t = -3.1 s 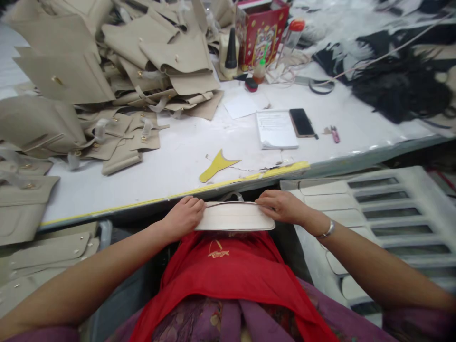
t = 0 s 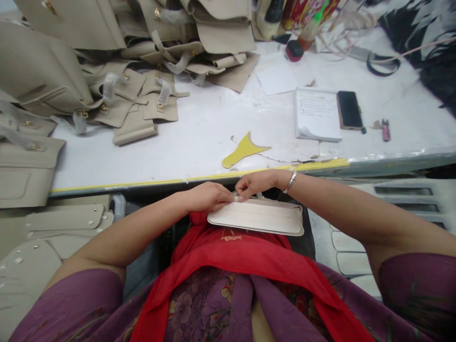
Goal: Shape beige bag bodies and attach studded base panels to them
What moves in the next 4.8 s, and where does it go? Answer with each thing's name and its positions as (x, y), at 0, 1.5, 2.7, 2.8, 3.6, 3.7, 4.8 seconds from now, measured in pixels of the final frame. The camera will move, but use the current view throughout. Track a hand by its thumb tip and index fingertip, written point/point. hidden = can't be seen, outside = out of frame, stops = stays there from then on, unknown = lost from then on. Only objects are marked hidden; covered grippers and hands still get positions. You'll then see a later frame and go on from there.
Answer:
left hand: (229, 203)/(234, 206) (241, 196)/(236, 197) (248, 200)/(245, 200) (250, 201)/(247, 200) (258, 201)/(255, 200) (258, 200)/(256, 199) (242, 206)/(243, 204)
right hand: (239, 203)/(247, 197) (264, 208)/(256, 198) (259, 206)/(256, 198) (260, 205)/(257, 198) (261, 206)/(259, 199) (261, 205)/(259, 198) (249, 202)/(254, 200)

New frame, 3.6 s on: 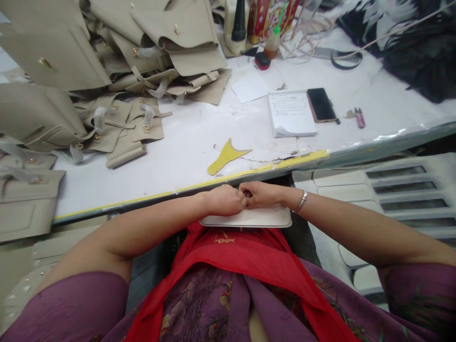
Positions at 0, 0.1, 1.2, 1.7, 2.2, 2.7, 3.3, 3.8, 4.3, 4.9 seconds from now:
beige bag body with white base panel: (246, 218) (247, 218) (242, 218) (241, 217) (243, 216) (244, 215) (243, 215) (243, 212) (241, 209) (241, 208)
left hand: (239, 202)/(239, 202) (240, 201)/(240, 200) (225, 210)/(228, 207) (213, 210)/(219, 207) (208, 209)/(212, 209) (223, 214)/(223, 205) (256, 235)/(259, 230) (259, 231)/(256, 229) (257, 230)/(255, 229) (254, 223)/(251, 223)
right hand: (244, 207)/(242, 200) (244, 206)/(243, 200) (232, 205)/(238, 202) (221, 205)/(228, 202) (220, 204)/(225, 200) (259, 201)/(262, 199) (282, 234)/(279, 232) (282, 228)/(278, 232) (279, 225)/(278, 229) (274, 222)/(276, 236)

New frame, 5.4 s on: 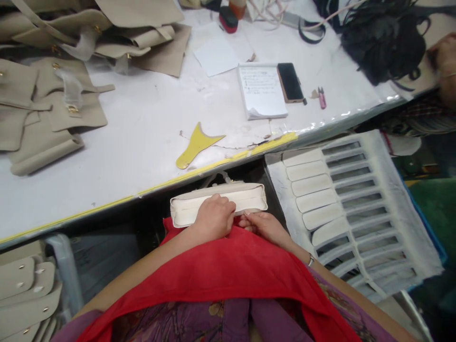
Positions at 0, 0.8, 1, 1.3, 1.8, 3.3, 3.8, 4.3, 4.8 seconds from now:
beige bag body with white base panel: (219, 199) (216, 203) (216, 202) (216, 204) (216, 211) (234, 210) (234, 208) (232, 212) (231, 214)
yellow plastic scraper tool: (197, 143) (197, 143) (197, 143) (197, 143) (197, 143) (273, 176) (260, 192) (260, 195) (261, 198)
left hand: (232, 213)/(229, 215) (211, 216)/(210, 218) (206, 216)/(205, 216) (192, 219)/(191, 219) (175, 224)/(180, 220) (249, 193)/(243, 178) (265, 174)/(261, 171) (263, 182)/(258, 191) (259, 189)/(249, 198)
right hand: (241, 212)/(241, 219) (219, 215)/(216, 223) (213, 216)/(209, 224) (200, 218)/(200, 226) (170, 246)/(180, 255) (297, 194)/(289, 184) (275, 188)/(273, 198) (262, 184)/(266, 186) (257, 185)/(262, 187)

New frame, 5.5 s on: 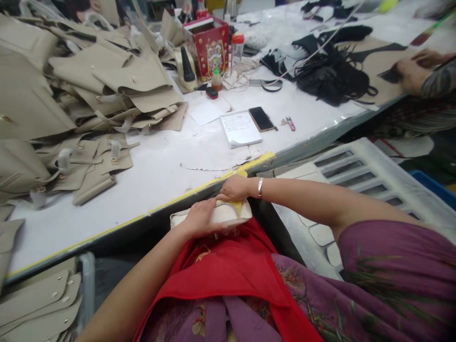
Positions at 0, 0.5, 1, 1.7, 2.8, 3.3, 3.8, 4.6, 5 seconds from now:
beige bag body with white base panel: (214, 215) (207, 220) (203, 220) (201, 223) (205, 219) hidden hidden (209, 218) (197, 222)
yellow plastic scraper tool: (239, 201) (265, 216) (251, 220) (243, 209) (227, 192) (200, 201) (181, 204) (196, 213) (213, 221)
left hand: (226, 224)/(219, 201) (246, 221)/(244, 189) (239, 218)/(243, 191) (242, 225)/(231, 191) (241, 220)/(234, 203) unknown
right hand: (217, 198)/(228, 196) (257, 201)/(264, 204) (250, 205)/(255, 207) (234, 196)/(240, 196) (215, 177)/(220, 194) (171, 198)/(188, 196) (154, 220)/(170, 210) (170, 211)/(189, 208) (196, 217)/(206, 221)

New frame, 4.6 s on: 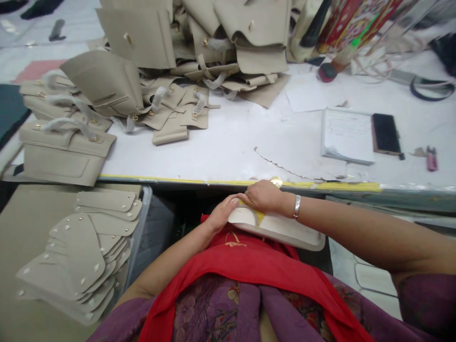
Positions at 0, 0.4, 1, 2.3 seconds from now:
beige bag body with white base panel: (278, 228) (260, 223) (269, 233) (278, 218)
yellow plastic scraper tool: (255, 209) (285, 238) (219, 253) (228, 231)
left hand: (237, 200)/(242, 196) (222, 204)/(232, 199) (207, 196)/(231, 204) (236, 196)/(241, 196)
right hand: (237, 197)/(251, 201) (274, 224)/(275, 230) (219, 243)/(218, 242) (226, 226)/(224, 227)

